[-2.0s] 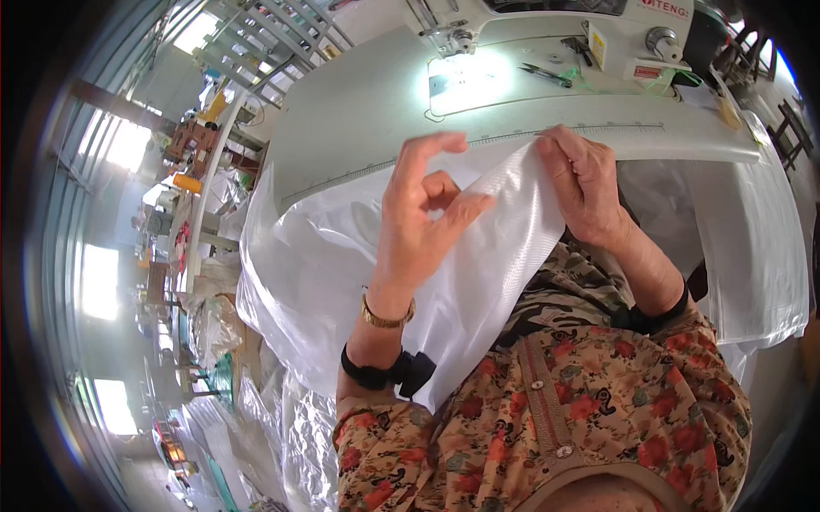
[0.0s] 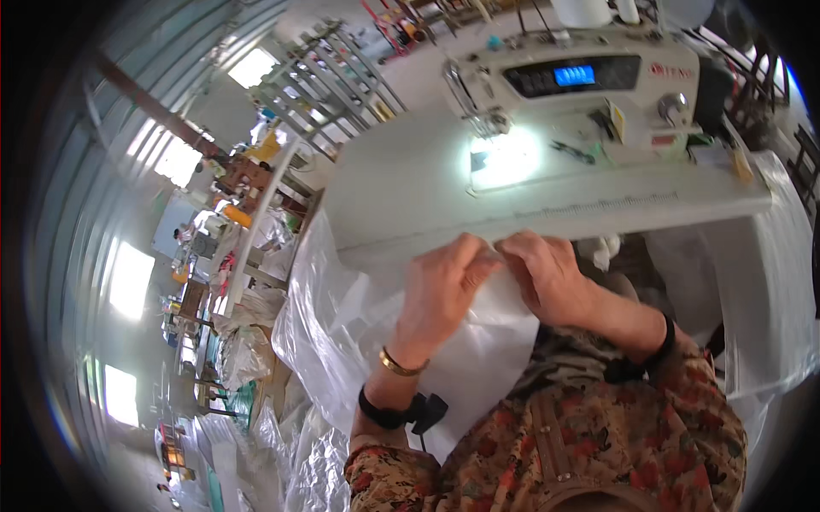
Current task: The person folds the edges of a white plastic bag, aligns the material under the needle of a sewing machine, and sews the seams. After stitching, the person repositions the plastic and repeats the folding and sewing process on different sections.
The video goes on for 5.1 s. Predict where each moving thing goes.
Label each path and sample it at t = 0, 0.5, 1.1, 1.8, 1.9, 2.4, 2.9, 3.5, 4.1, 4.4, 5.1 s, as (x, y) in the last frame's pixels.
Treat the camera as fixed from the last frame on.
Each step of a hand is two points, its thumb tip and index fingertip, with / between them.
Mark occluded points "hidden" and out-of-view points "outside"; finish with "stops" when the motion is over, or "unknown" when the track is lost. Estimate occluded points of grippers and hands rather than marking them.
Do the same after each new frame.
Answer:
white woven plastic bag with clear liner: (474, 333) (460, 313) (454, 308) (459, 301) (461, 303) (462, 291) (454, 312) (472, 306) (480, 303) (508, 318) (514, 322)
left hand: (498, 267)/(490, 242) (425, 228)/(412, 237) (397, 211)/(379, 227) (343, 187)/(342, 201) (353, 189)/(352, 201) (364, 201)/(363, 202) (379, 195)/(374, 215) (387, 199)/(378, 217) (416, 195)/(412, 202) (477, 218)/(470, 232) (522, 230)/(504, 240)
right hand: (511, 266)/(499, 242) (526, 259)/(522, 248) (496, 319)/(481, 309) (534, 305)/(544, 289) (531, 308)/(536, 288) (493, 324)/(489, 300) (510, 264)/(512, 261) (509, 249)/(522, 237) (526, 269)/(536, 259) (551, 306)/(565, 301) (526, 241)/(547, 272)

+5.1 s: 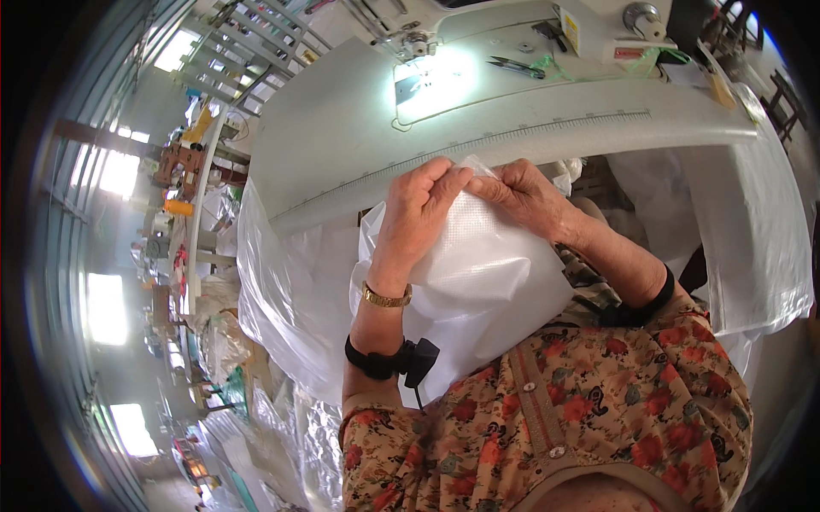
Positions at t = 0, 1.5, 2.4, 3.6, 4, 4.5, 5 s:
white woven plastic bag with clear liner: (468, 282) (448, 248) (450, 230) (425, 212) (428, 227) (415, 216) (415, 211)
left hand: (463, 170)/(443, 185) (450, 95)/(436, 114) (440, 88)/(442, 93) (399, 100)/(399, 102) (438, 133)/(437, 118) (433, 129)/(430, 103) (429, 126)/(426, 108)
right hand: (469, 184)/(502, 216) (457, 122)/(471, 144) (477, 131)/(455, 87) (426, 129)/(437, 115) (442, 118)/(446, 103) (439, 112)/(441, 101) (435, 114)/(444, 106)

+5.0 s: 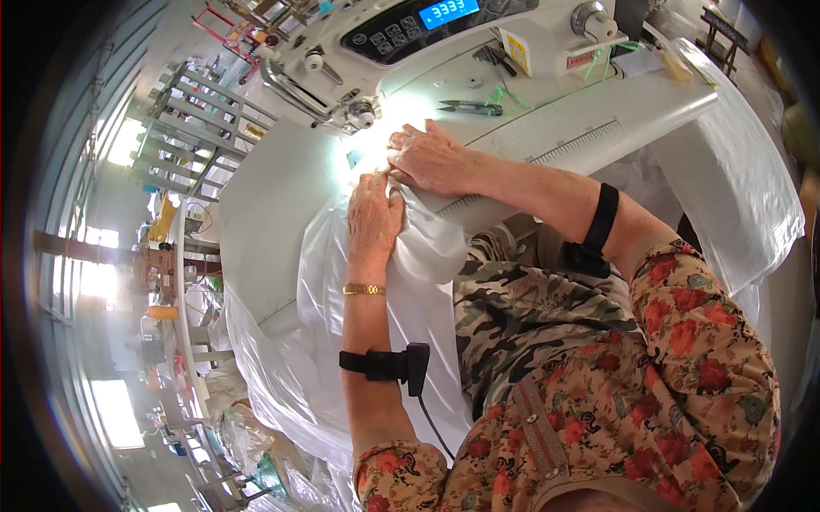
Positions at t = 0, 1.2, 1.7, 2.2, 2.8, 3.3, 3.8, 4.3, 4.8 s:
white woven plastic bag with clear liner: (404, 282) (401, 284) (398, 287) (402, 313) (384, 322) (365, 362) (394, 358) (378, 355) (371, 359)
left hand: (393, 191)/(385, 171) (373, 192)/(382, 163) (367, 190)/(379, 166) (384, 207)/(370, 180) (447, 425)/(448, 426) (266, 464)/(259, 457) (352, 402)/(343, 395) (442, 392)/(433, 391) (443, 387)/(437, 392)
right hand: (396, 177)/(403, 165) (376, 122)/(380, 121) (379, 132)/(383, 116) (391, 164)/(387, 154) (465, 238)/(462, 208) (490, 351)/(451, 328) (480, 289)/(472, 270) (415, 279)/(406, 276) (396, 297)/(404, 305)

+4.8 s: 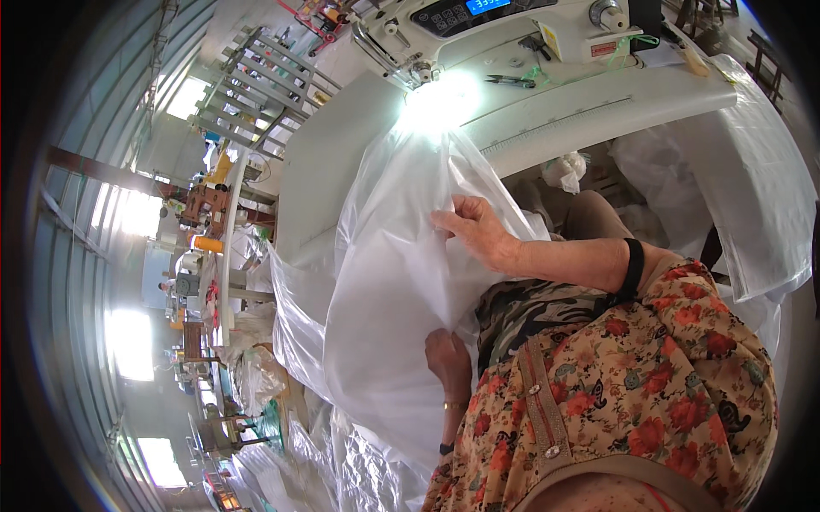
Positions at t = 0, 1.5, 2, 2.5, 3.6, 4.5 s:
white woven plastic bag with clear liner: (397, 282) (414, 277) (431, 275) (421, 281) stops
left hand: (457, 334)/(451, 338) (336, 286)/(342, 293) (393, 300)/(396, 311) (393, 300)/(399, 309) (480, 312)/(488, 303) (468, 293)/(473, 307)
right hand: (430, 217)/(436, 228) (450, 256)/(454, 269) (482, 290)/(498, 304) (508, 247)/(492, 225) (497, 363)/(508, 349) (496, 328)/(499, 313)

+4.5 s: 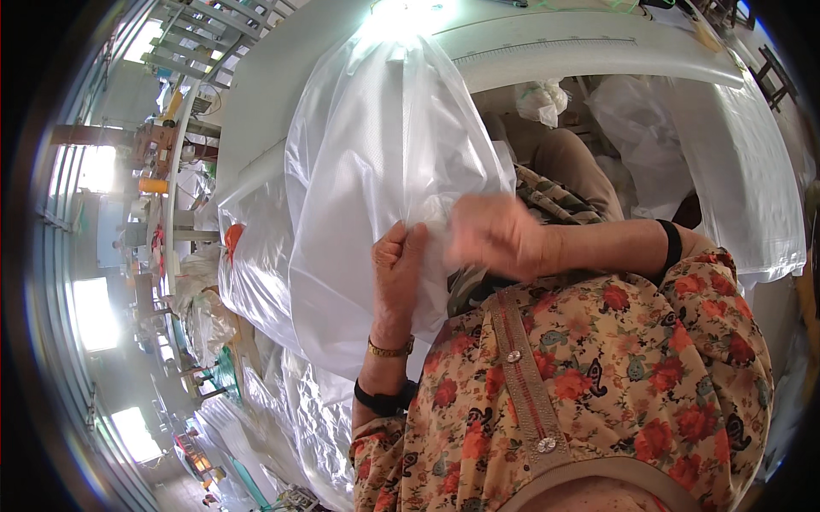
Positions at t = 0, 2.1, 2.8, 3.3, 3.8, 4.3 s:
white woven plastic bag with clear liner: (372, 211) (367, 209) (361, 216) (363, 216) (344, 199) (342, 197)
left hand: (423, 225)/(428, 242) (412, 232)/(402, 255) (463, 222)/(460, 221) (454, 221)/(449, 232) (332, 189)/(327, 193) (414, 241)/(410, 244)
right hand: (459, 269)/(461, 250) (488, 162)/(502, 150) (492, 224)/(494, 218) (478, 268)/(467, 251) (376, 247)/(366, 234) (428, 196)/(420, 190)

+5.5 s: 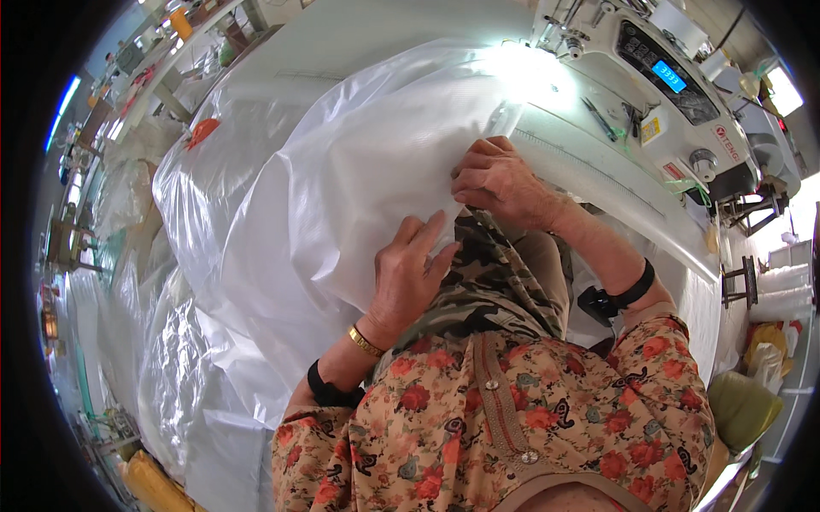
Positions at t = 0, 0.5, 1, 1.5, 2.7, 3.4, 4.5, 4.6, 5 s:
white woven plastic bag with clear liner: (359, 211) (372, 208) (378, 191) (381, 182) (400, 140) (382, 154) (362, 182) (366, 179) (301, 157)
left hand: (440, 245)/(447, 217) (486, 257)/(498, 240) (494, 258)/(502, 247) (488, 256)/(490, 250) (504, 185)/(503, 178) (519, 157)/(519, 153) (317, 322)/(306, 319) (310, 318)/(297, 322) (159, 164)/(145, 142)
right hand: (464, 200)/(462, 188) (521, 99)/(533, 100) (522, 109)/(519, 107) (517, 123)/(516, 118) (509, 121)/(510, 116) (521, 112)/(522, 116) (448, 218)/(469, 183) (445, 217)/(464, 181) (413, 272)/(397, 261)

